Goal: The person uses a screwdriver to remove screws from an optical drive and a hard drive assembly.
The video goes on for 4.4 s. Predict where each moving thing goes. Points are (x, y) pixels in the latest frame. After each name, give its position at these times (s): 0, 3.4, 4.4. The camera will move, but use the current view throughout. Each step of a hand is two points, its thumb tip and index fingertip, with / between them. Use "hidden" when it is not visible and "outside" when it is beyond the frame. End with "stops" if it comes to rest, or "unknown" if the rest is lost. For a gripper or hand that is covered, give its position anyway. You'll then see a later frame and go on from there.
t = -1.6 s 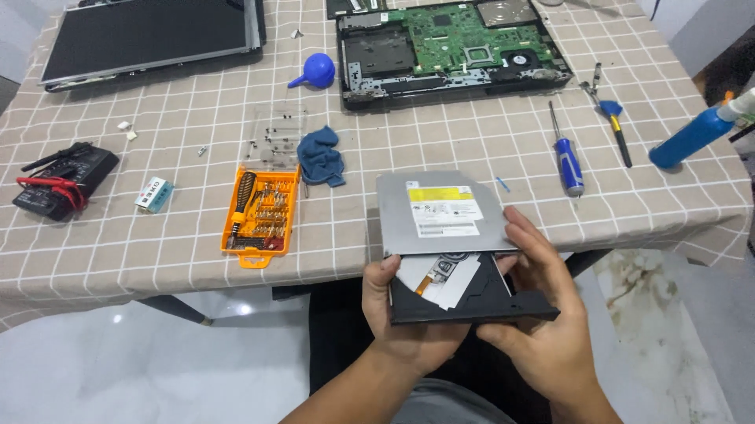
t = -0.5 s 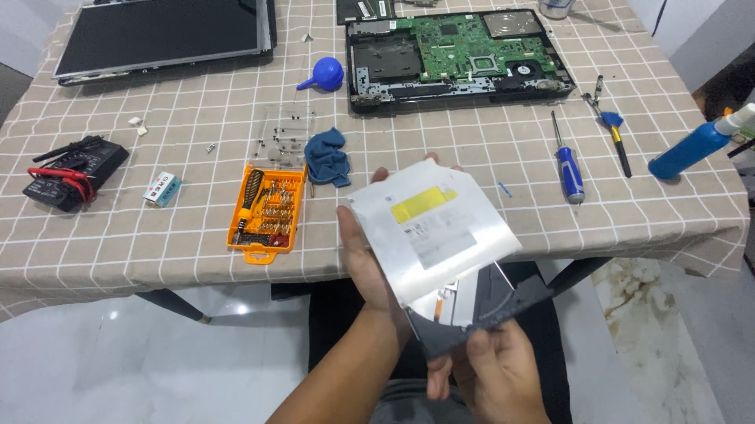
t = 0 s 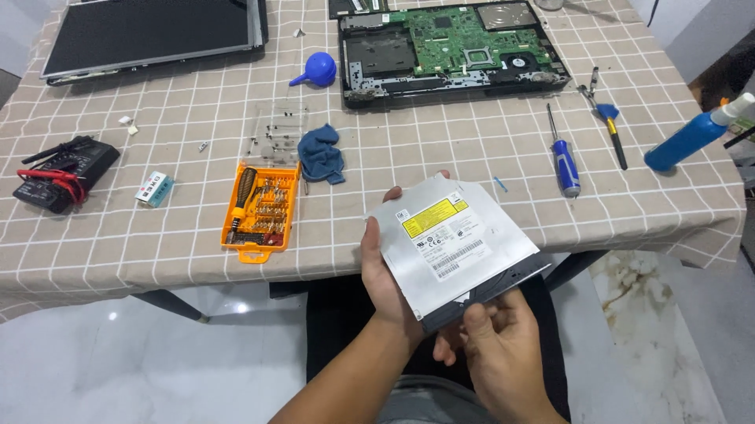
silver optical drive: (454, 247) (210, 73) (461, 103)
left hand: (374, 217)/(398, 196) (171, 78)/(156, 85) (433, 118)/(387, 101)

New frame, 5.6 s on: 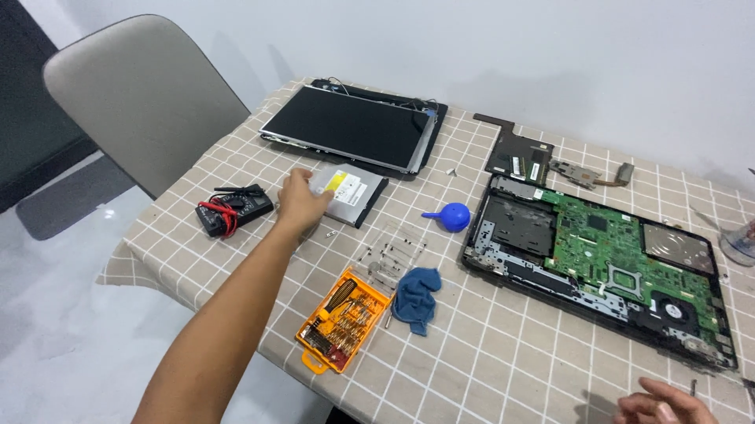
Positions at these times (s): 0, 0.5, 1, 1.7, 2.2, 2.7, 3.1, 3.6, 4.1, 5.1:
silver optical drive: (347, 193) (361, 192) (364, 190) (338, 192) stops
laptop base with green motherboard: (593, 261) (593, 261) (593, 261) (593, 261) (581, 258) (572, 260) (574, 261) (544, 260) (565, 332) (590, 383)
left hand: (333, 194)/(313, 176) (384, 205)/(360, 169) (379, 205)/(364, 169) (515, 216)/(518, 173) (610, 229)/(613, 202) (589, 202)/(575, 198) (616, 186)/(587, 193) (545, 172)/(515, 188) (510, 286)/(512, 295) outside/(477, 403)

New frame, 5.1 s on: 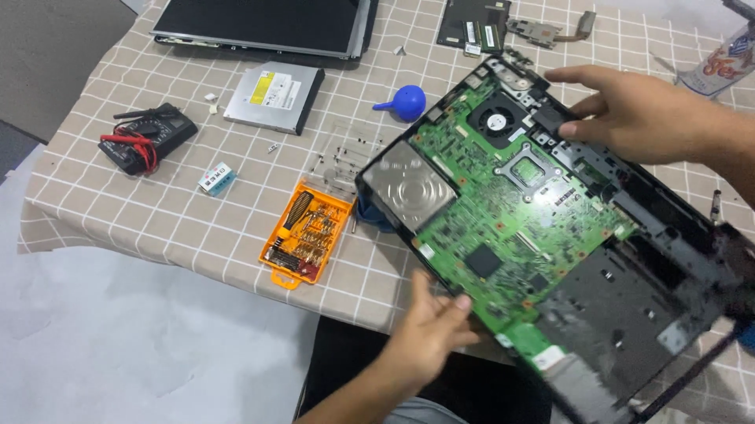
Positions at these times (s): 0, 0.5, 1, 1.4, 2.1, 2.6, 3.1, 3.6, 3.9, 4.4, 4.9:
laptop base with green motherboard: (554, 236) (522, 193) (524, 190) (527, 192) (517, 192) (528, 194) (540, 194) (540, 194) (540, 194) (540, 194) (532, 201)
hard drive in black caddy: (409, 185) (409, 185) (409, 185) (409, 185) (476, 267) (493, 273) (518, 275) (515, 272) (499, 289) (533, 319) (610, 295)
left hand: (465, 296)/(452, 275) (559, 290)/(562, 289) (598, 264)/(603, 260) (556, 336)/(562, 318) (428, 262)/(442, 245) (451, 268)/(449, 263) (466, 281)/(466, 274) (468, 277)/(469, 270) (468, 276)/(468, 271) (461, 264)/(455, 239) (412, 236)/(398, 215)
right hand: (560, 129)/(546, 78) (437, 111)/(447, 109) (426, 151)/(434, 139) (440, 163)/(436, 136) (450, 296)/(499, 241) (460, 301)/(493, 258) (490, 296)/(526, 254) (484, 298)/(506, 266) (469, 313)/(481, 289) (538, 335)/(552, 315) (661, 287)/(630, 272)

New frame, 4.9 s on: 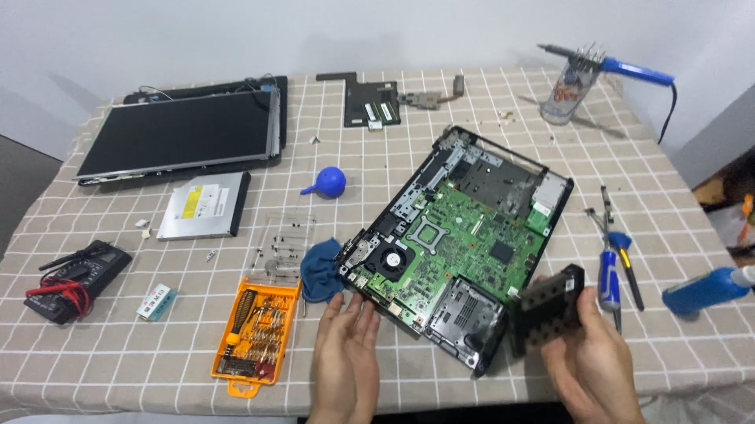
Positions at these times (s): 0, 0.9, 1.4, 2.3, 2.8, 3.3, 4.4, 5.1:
laptop base with green motherboard: (460, 241) (481, 191) (473, 168) (461, 171) stops
hard drive in black caddy: (547, 310) (538, 257) (526, 239) (493, 266) (486, 247) (462, 236) (464, 268) (468, 261)
left hand: (355, 309)/(343, 290) (378, 201)/(348, 182) (370, 146)/(361, 128) (421, 167)/(401, 131) (430, 224)/(454, 231) (452, 237)/(450, 226) (477, 304)/(473, 230) (462, 290)/(466, 213)
right hand: (585, 289)/(558, 282) (584, 236)/(564, 232) (561, 213)/(538, 215) (513, 230)/(506, 228) (488, 264)/(481, 264) (511, 252)/(516, 221) (603, 233)/(612, 221) (591, 282)/(598, 259)

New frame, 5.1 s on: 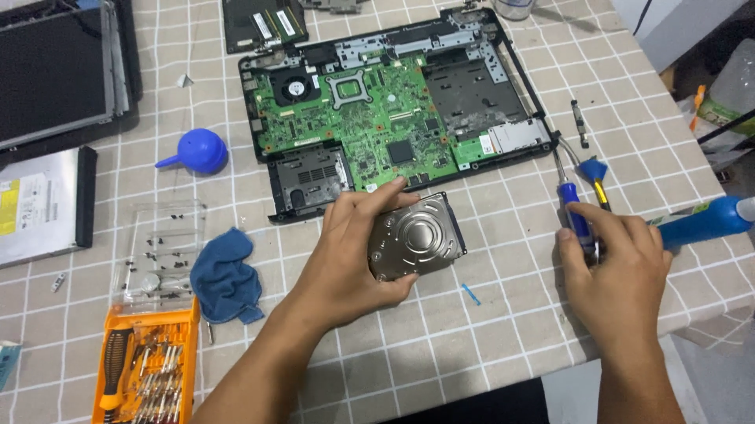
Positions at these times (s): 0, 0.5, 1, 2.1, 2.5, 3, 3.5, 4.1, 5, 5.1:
hard drive in black caddy: (415, 238) (388, 214) (364, 194) (328, 189) (334, 197) (371, 203) (372, 210) (404, 218) stops
blue-handled screwdriver: (573, 210) (575, 219) hidden (586, 183) (484, 123) (454, 163) (451, 171) (546, 140) (579, 195) (571, 193)
left hand: (411, 281)/(403, 181) (361, 237)/(339, 157) (321, 193)/(353, 161) (321, 198)/(336, 171) (349, 211)/(313, 201) (388, 218)/(364, 191) (386, 229)/(380, 185) (402, 234)/(413, 200) (405, 237)/(418, 200) (407, 234)/(421, 202)

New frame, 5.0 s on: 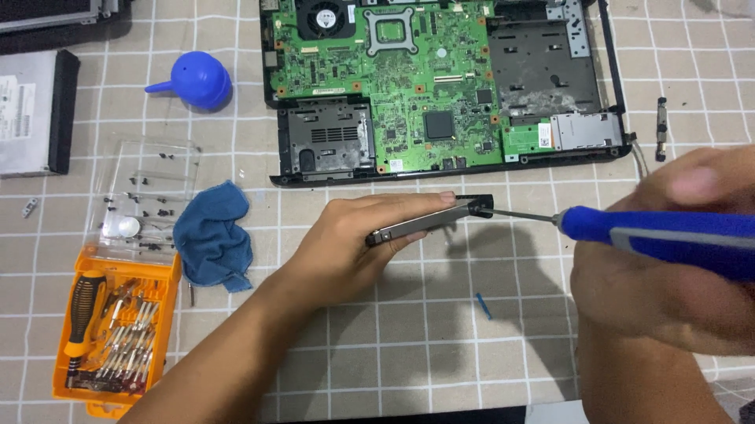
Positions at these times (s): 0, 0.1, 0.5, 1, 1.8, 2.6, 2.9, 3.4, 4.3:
blue-handled screwdriver: (649, 233) (655, 243) (660, 240) (669, 248) (688, 200) (688, 209) (688, 198) (676, 175) (719, 127)
left hand: (423, 240)/(449, 201) (425, 237)/(452, 204) (425, 238)/(451, 204) (423, 238)/(452, 205) (425, 238)/(452, 205) (423, 237)/(453, 203) (424, 236)/(451, 204) (416, 229)/(446, 191) (415, 224)/(442, 185)
right hand: (739, 305)/(736, 262) (737, 352)/(688, 244) outside/(715, 192) outside outside (721, 234)/(754, 223) (737, 208)/outside outside outside

